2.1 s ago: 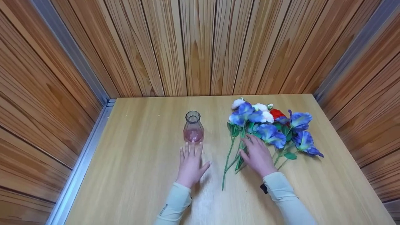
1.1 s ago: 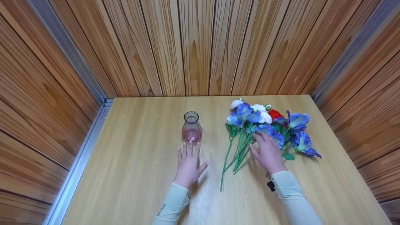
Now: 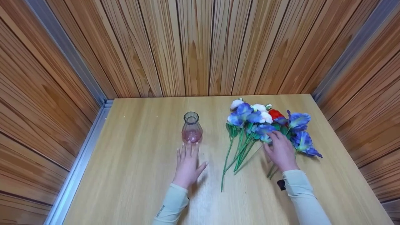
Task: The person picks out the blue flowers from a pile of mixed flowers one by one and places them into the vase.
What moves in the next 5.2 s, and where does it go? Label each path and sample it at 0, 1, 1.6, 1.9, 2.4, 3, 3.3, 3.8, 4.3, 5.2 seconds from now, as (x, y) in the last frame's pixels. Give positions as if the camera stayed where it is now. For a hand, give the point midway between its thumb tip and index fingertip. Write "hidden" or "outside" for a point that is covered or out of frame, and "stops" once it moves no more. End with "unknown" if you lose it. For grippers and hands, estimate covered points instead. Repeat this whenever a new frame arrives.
blue artificial iris flower: (299, 122) (299, 122) (299, 122) (299, 122) (299, 122) (299, 122) (299, 121) (300, 121) (300, 121) (305, 112)
right hand: (269, 139) (286, 133) (291, 132) (291, 132) (289, 133) (290, 135) (289, 135) (289, 136) (290, 135) (295, 128)

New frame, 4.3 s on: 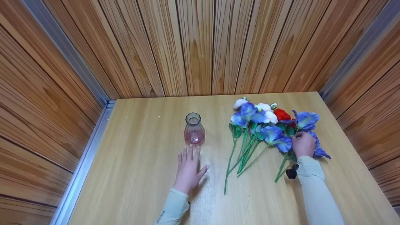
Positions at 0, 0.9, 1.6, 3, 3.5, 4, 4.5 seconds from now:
blue artificial iris flower: (306, 121) (312, 112) (312, 102) (298, 103) (294, 104) (291, 105) (287, 108)
left hand: (206, 157) (208, 158) (208, 158) (211, 158) (215, 161) (218, 160) (220, 159)
right hand: (296, 136) (302, 128) (302, 121) (288, 123) (285, 124) (281, 126) (277, 127)

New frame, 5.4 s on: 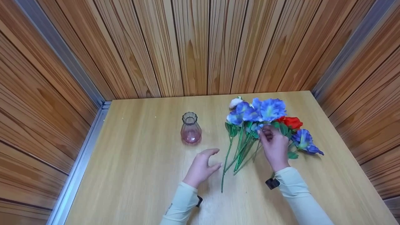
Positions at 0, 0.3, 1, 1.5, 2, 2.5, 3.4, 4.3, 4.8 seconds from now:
blue artificial iris flower: (271, 111) (268, 111) (259, 113) (252, 116) (246, 117) (242, 121) (234, 126) stops
left hand: (223, 157) (225, 157) (227, 157) (229, 157) (230, 157) (231, 157) (231, 156) (230, 160) (230, 161)
right hand: (263, 129) (260, 131) (251, 133) (246, 136) (240, 138) (236, 141) (229, 146) stops

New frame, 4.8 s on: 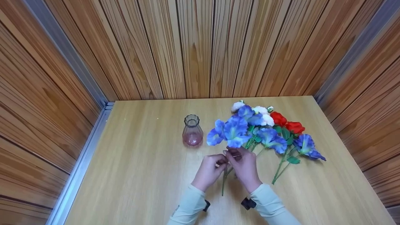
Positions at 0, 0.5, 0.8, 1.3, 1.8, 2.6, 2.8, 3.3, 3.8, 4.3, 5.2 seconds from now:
blue artificial iris flower: (234, 132) (234, 132) (235, 132) (236, 132) (228, 128) (226, 128) (226, 128) (223, 126) (215, 123) (210, 123) (199, 119)
left hand: (231, 164) (230, 164) (231, 164) (231, 163) (227, 161) (225, 160) (225, 160) (223, 158) (219, 154) (214, 147) (207, 139)
right hand: (228, 151) (227, 152) (227, 152) (227, 153) (231, 155) (235, 155) (237, 155) (242, 156) (245, 157) (246, 159) (249, 161)

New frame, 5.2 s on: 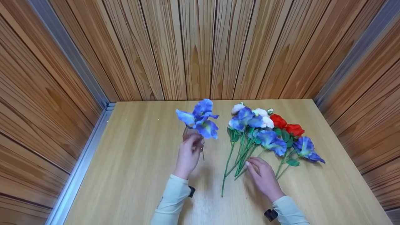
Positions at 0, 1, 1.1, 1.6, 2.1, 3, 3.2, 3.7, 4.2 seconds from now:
blue artificial iris flower: (200, 120) (184, 93) (181, 90) (174, 79) (171, 76) (182, 84) (182, 86) (182, 88) (183, 89)
left hand: (207, 140) (193, 119) (191, 116) (186, 106) (183, 102) (191, 107) stops
right hand: (249, 162) (257, 161) (258, 160) (258, 159) (256, 158) (257, 161) stops

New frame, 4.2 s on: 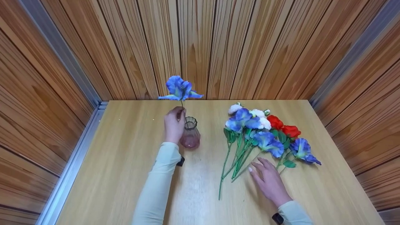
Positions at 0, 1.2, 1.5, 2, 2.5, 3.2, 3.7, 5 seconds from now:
blue artificial iris flower: (180, 89) (181, 98) (182, 99) (184, 102) (184, 103) (195, 102) stops
left hand: (188, 110) (187, 111) (188, 113) (189, 115) (189, 117) (188, 119) (187, 122) (186, 144)

